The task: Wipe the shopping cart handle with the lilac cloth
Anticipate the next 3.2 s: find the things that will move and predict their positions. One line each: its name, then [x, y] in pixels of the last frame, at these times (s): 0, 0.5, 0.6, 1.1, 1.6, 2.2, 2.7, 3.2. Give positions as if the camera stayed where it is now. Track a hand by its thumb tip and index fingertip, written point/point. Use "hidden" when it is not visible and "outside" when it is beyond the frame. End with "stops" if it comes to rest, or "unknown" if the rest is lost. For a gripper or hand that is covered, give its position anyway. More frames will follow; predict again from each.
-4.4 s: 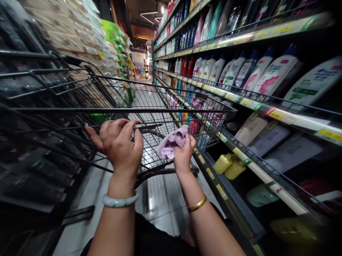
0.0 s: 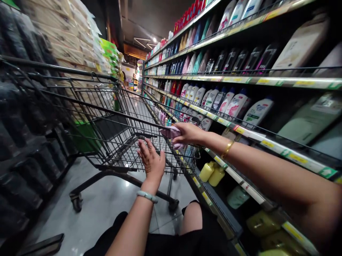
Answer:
lilac cloth: [173, 135] [172, 140] [177, 143] [180, 138] [180, 139] [174, 141] [179, 130] [182, 122]
black wire shopping cart: [126, 132] [127, 129] [126, 131] [120, 135] [122, 134] [122, 135] [123, 133] [127, 132]
left hand: [161, 150]/[146, 139] [162, 151]/[148, 141] [160, 150]/[145, 140] [171, 155]/[159, 138] [176, 161]/[160, 141] [188, 164]/[165, 145] [177, 154]/[159, 138] [174, 154]/[162, 142]
right hand: [173, 143]/[175, 135] [172, 144]/[174, 137] [173, 146]/[177, 139] [181, 135]/[180, 131] [178, 137]/[178, 135] [169, 146]/[166, 149] [162, 141]/[164, 135] [183, 127]/[183, 124]

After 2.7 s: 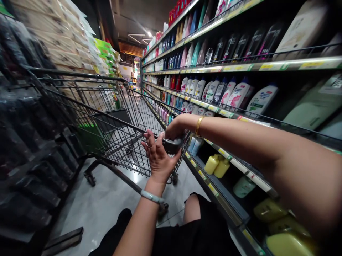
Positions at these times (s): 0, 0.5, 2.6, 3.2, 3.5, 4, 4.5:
lilac cloth: [181, 125] [184, 116] [183, 140] [188, 144] [193, 147] [195, 144] [191, 143]
black wire shopping cart: [126, 132] [130, 130] hidden [161, 129] [161, 127] [160, 135] [169, 134]
right hand: [164, 136]/[166, 131] [184, 121]/[184, 118] [186, 144]/[187, 136] [190, 145]/[193, 139] [194, 145]/[197, 142] [196, 146]/[199, 140] [192, 147]/[195, 140]

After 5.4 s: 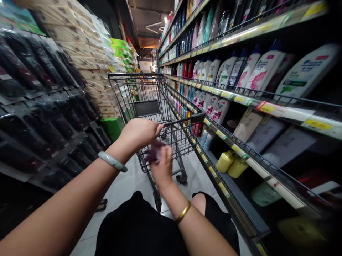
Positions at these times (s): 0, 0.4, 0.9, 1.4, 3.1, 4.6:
lilac cloth: [155, 151] [182, 143] [183, 143] [163, 153] [183, 140] hidden
black wire shopping cart: [158, 124] [157, 125] [157, 125] [158, 123] [149, 127] [144, 129]
left hand: [164, 127]/[153, 133] [163, 126]/[152, 132] [161, 125]/[151, 131] [159, 124]/[147, 130] [124, 126]/[114, 136] [162, 134]/[143, 144]
right hand: [158, 156]/[161, 145] [179, 146]/[181, 139] [182, 145]/[185, 140] [164, 157]/[165, 150] [187, 138]/[187, 133] unknown

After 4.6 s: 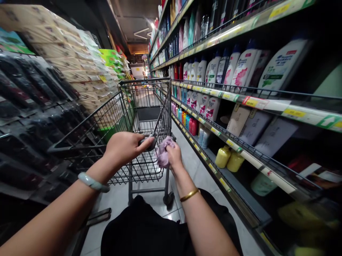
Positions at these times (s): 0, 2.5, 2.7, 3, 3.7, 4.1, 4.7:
lilac cloth: hidden [160, 136] [163, 156] [171, 139] [165, 155] [158, 125] [151, 135]
black wire shopping cart: [136, 135] [116, 142] [116, 148] [112, 144] [106, 145] [102, 147] [105, 147]
left hand: [154, 138]/[138, 149] [148, 139]/[143, 148] [146, 138]/[143, 146] [145, 139]/[145, 142] [143, 140]/[143, 143] [141, 142]/[140, 147] [138, 146]/[137, 153]

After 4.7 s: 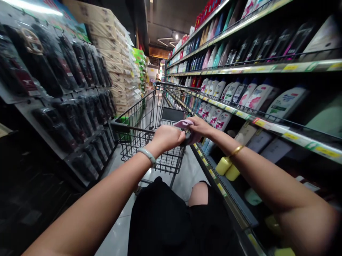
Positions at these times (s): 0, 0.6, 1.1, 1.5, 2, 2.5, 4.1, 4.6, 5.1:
lilac cloth: [186, 128] [178, 129] [179, 125] [169, 125] [157, 119] [156, 141] [172, 135] [160, 126] [180, 124]
left hand: [184, 132]/[175, 138] [178, 132]/[169, 139] [169, 130]/[160, 137] [153, 127]/[147, 133] [162, 126]/[156, 130] [151, 124]/[145, 131] [130, 126]/[122, 136] [128, 125]/[119, 136] [163, 117]/[156, 117]
right hand: [187, 126]/[185, 128] [179, 127]/[180, 129] [178, 122]/[177, 124] [166, 121]/[166, 124] [161, 122]/[158, 118] [157, 148]/[151, 142] [170, 142]/[173, 132] [159, 135]/[157, 124] [184, 126]/[180, 119]

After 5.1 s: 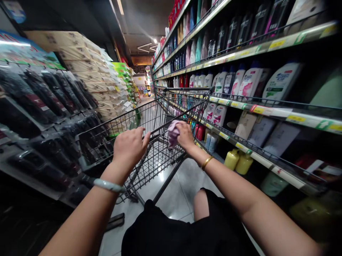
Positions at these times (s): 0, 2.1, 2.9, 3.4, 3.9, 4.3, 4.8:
lilac cloth: [174, 132] [174, 156] [168, 147] [162, 139] [165, 141] [167, 143] [173, 134]
black wire shopping cart: [150, 139] [148, 141] [148, 143] [146, 144] [145, 144] [142, 147] [146, 145]
left hand: [150, 133]/[143, 133] [153, 136]/[141, 143] [151, 137]/[141, 143] [148, 140]/[139, 145] [147, 141]/[138, 146] [144, 142]/[135, 147] [133, 143]/[124, 152]
right hand: [179, 133]/[173, 127] [171, 161]/[174, 153] unknown

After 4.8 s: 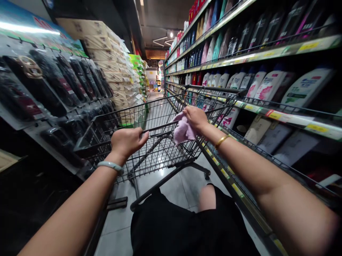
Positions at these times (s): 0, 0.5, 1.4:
lilac cloth: [183, 129] [198, 129] [199, 144]
black wire shopping cart: [158, 135] [157, 139] [159, 142]
left hand: [148, 132]/[137, 138] [132, 130]/[122, 140] [203, 118]/[189, 126]
right hand: [182, 111]/[184, 115] [197, 112]/[197, 114] [204, 140]/[200, 136]

